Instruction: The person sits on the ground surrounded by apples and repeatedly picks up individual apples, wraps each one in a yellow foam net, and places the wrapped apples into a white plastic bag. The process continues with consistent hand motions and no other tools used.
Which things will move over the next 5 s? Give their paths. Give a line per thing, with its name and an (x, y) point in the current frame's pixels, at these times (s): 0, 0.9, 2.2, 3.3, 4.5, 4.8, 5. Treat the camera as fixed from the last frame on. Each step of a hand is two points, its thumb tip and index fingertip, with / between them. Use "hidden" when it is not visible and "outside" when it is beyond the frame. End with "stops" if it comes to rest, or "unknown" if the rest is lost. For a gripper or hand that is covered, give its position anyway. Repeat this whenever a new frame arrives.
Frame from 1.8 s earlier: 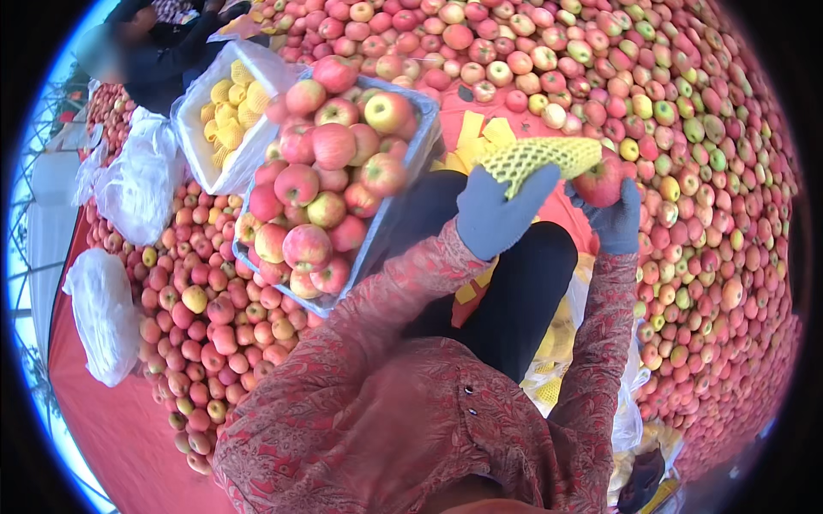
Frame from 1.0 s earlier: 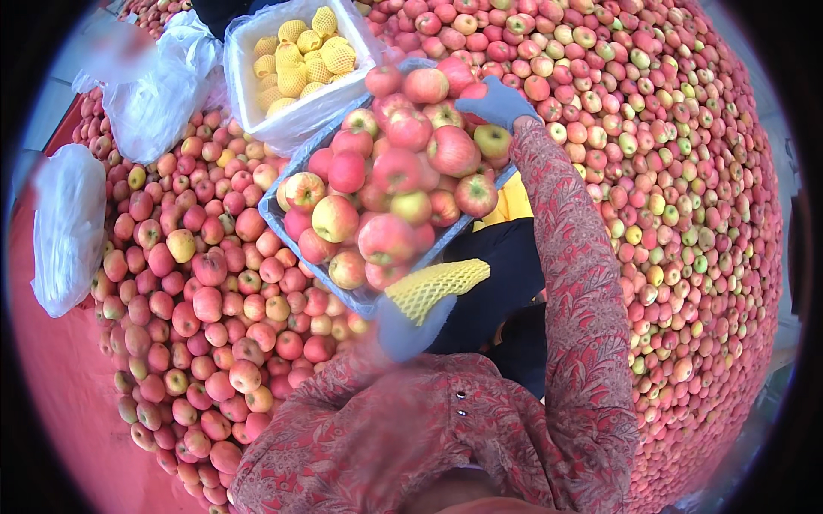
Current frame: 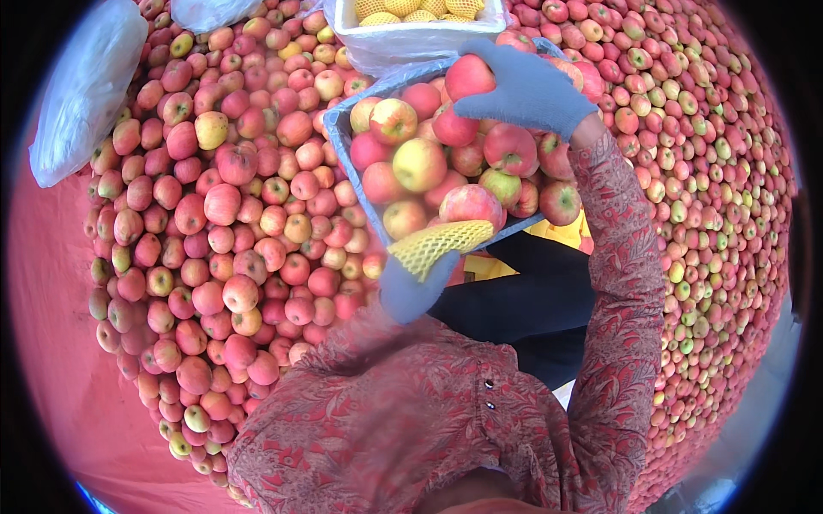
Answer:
red apple: (471, 80) (453, 125) hidden hidden hidden hidden hidden
yellow foam net: (438, 244) (352, 204) (674, 241) (676, 241) (666, 252) (672, 289) (669, 311)
red and pale yellow apple: hidden hidden hidden (614, 295) (594, 295) (623, 310) (649, 334)
left hand: (444, 256)/(447, 237) (370, 206)/(365, 189) (686, 235)/(680, 221) (668, 252)/(687, 224) (664, 269)/(680, 237) (663, 288)/(675, 292) (647, 334)/(666, 320)
right hand: (468, 103)/(466, 55) (415, 221)/(404, 205) (602, 246)/(615, 249) (610, 270)/(615, 274) (591, 291)/(596, 302) (625, 326)/(623, 303) (645, 349)/(652, 322)

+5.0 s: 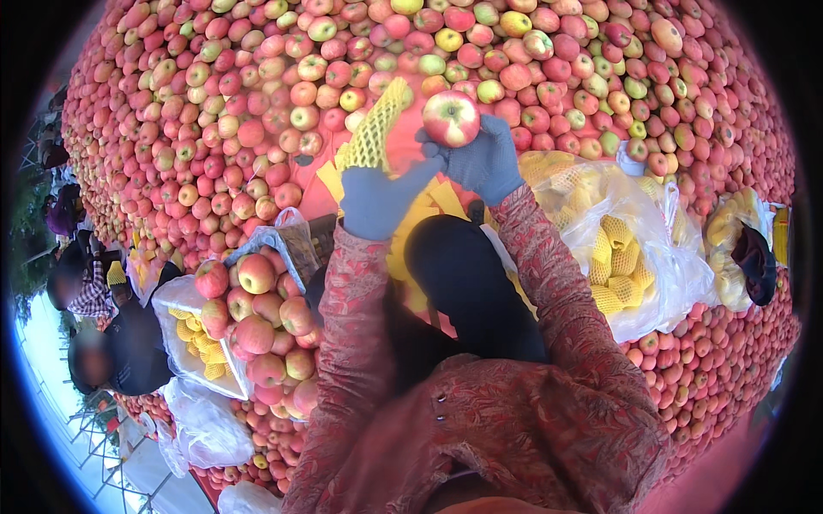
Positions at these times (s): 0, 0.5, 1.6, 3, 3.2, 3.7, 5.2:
yellow foam net: (374, 128) (414, 201) (487, 263) hidden hidden hidden hidden
red and pale yellow apple: (451, 118) (440, 220) (488, 282) hidden hidden hidden hidden
yellow foam net: hidden hidden hidden hidden hidden (419, 195) (477, 307)
left hand: (426, 164)/(398, 117) (454, 264)/(434, 194) (493, 278)/(460, 218) (295, 173)/(268, 146) (287, 180)/(273, 162) (315, 189)/(302, 168) (454, 288)/(464, 272)
right hand: (484, 116)/(433, 110) (515, 196)/(479, 180) (532, 339)/(545, 320) (553, 200)/(549, 174) (431, 173)/(428, 158) (420, 217)/(422, 212) (474, 282)/(454, 264)

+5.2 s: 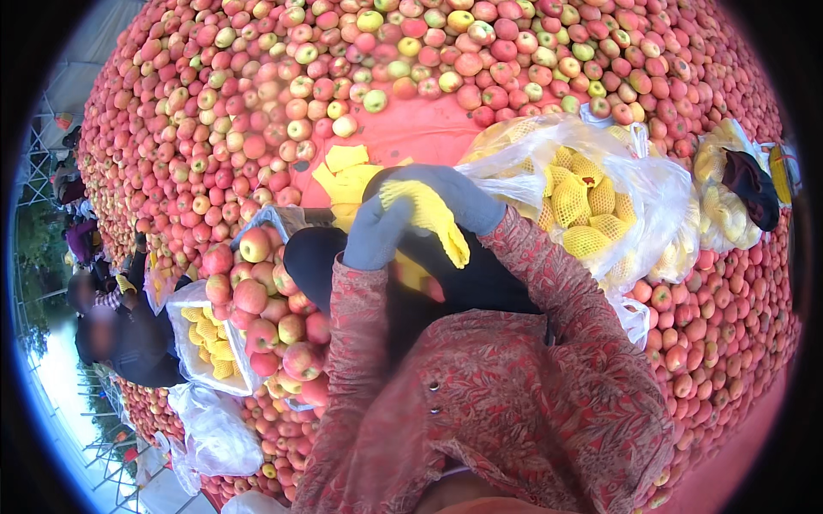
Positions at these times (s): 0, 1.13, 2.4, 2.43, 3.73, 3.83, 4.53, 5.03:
yellow foam net: (427, 216) (374, 125) (409, 116) (421, 120) (485, 178) (535, 172) hidden hidden
red and yellow apple: hidden (452, 57) (410, 138) (418, 144) (486, 185) (534, 177) hidden hidden
left hand: (401, 200)/(413, 192) (365, 133)/(362, 125) (395, 151)/(392, 112) (394, 156)/(400, 116) (483, 208)/(463, 150) (492, 225)/(479, 165) (306, 110)/(283, 91) (259, 134)/(246, 127)
right hand: (411, 182)/(395, 175) (448, 65)/(445, 55) (424, 120)/(401, 114) (427, 129)/(404, 120) (487, 176)/(489, 142) (536, 171)/(542, 143) (553, 151)/(556, 130) (407, 173)/(401, 169)

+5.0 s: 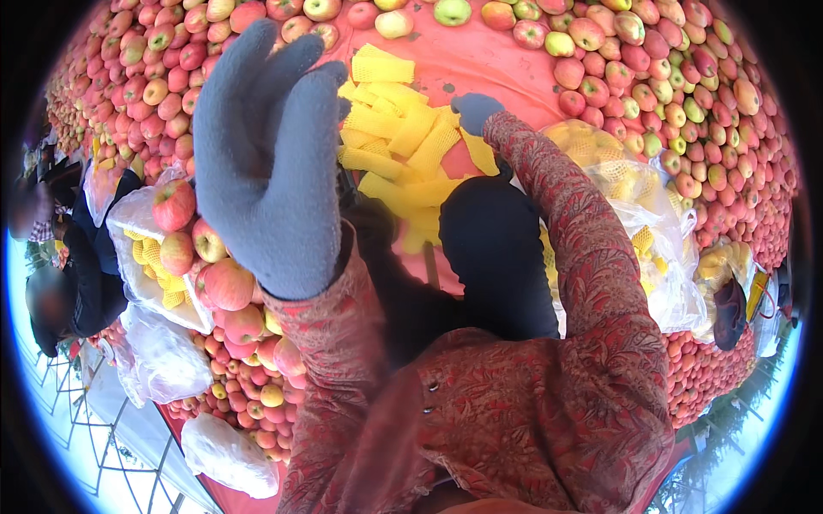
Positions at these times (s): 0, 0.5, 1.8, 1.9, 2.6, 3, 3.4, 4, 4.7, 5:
yellow foam net: hidden (440, 128) (538, 245) (537, 243) (465, 269) (526, 220) (508, 59) (515, 52) (522, 146) (545, 269)
red apple: hidden hidden hidden hidden hidden hidden hidden hidden (580, 145) (582, 216)
left hand: (313, 82)/(270, 38) (376, 79)/(339, 22) (500, 248)/(521, 238) (499, 240)/(512, 221) (481, 247)/(496, 222) (437, 253)/(502, 165) (488, 39)/(493, 16) (514, 58)/(522, 37) (586, 219)/(556, 100) (572, 348)/(587, 260)
right hand: (460, 120)/(451, 109) (443, 142)/(430, 137) (546, 250)/(562, 221) (548, 254)/(563, 223) (532, 272)/(511, 268) (522, 182)/(514, 165) (549, 92)/(559, 77) (556, 96)/(557, 86) (615, 168)/(557, 125) (649, 189)/(609, 136)

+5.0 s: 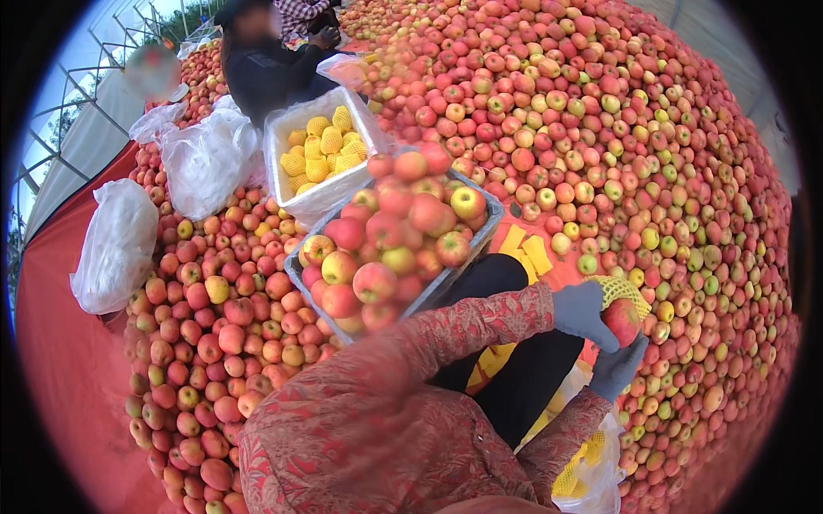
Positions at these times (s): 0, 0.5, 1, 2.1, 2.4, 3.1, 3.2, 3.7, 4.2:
yellow foam net: (620, 296) (590, 382) (588, 315) (582, 448) (592, 434) hidden hidden hidden hidden
red apple: (619, 321) (590, 386) (579, 318) (580, 448) (590, 435) hidden hidden hidden hidden
white plastic bag of wrapped apples: (585, 463) (585, 463) (585, 463) (563, 461) (566, 449) (556, 458) (555, 460) (558, 462) (561, 471)
left hand: (610, 347)/(625, 315) (578, 391)/(607, 379) (581, 338)/(591, 287) (575, 408)/(585, 404) (561, 401)/(574, 395) (584, 341)/(603, 310) (586, 313)/(603, 292) (607, 341)/(600, 337) (633, 399)/(631, 393)
right hand: (641, 341)/(633, 319) (614, 362)/(612, 339) (588, 347)/(610, 334) (579, 449)/(595, 448) (588, 438)/(603, 436) outside outside outside outside

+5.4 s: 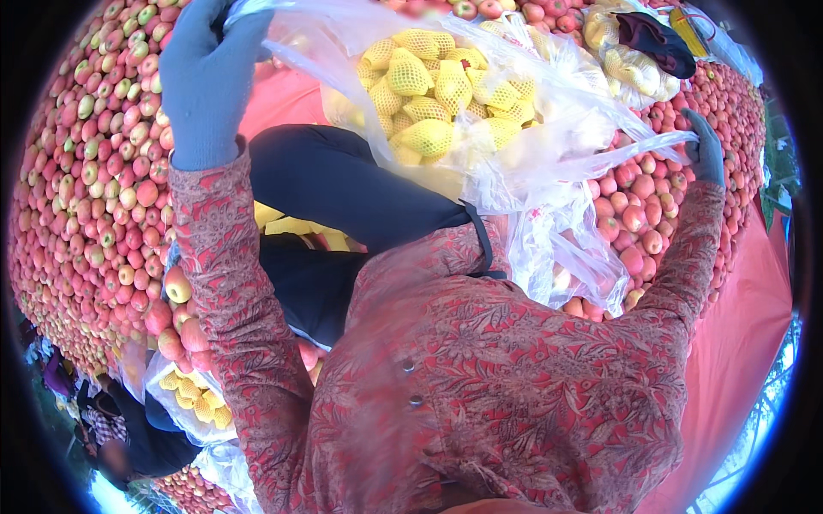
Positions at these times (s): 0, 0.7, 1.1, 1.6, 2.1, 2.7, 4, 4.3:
yellow foam net: hidden hidden hidden (328, 146) (215, 151) (227, 159) (193, 124) (184, 138)
white plastic bag of wrapped apples: (444, 103) (448, 102) (462, 89) stops
left hand: (253, 13)/outside (224, 65)/(222, 42) (132, 120)/(124, 108) (136, 178)/(132, 168) (196, 167)/(182, 153) (239, 168)/(225, 159) (171, 138)/(180, 131) (158, 153)/(168, 150)
right hand: (692, 122)/(684, 108) (705, 74)/(688, 56) outside (308, 141)/(319, 126) (229, 150)/(234, 141) (237, 158)/(234, 142) (260, 96)/(260, 93) (341, 50)/(342, 34)

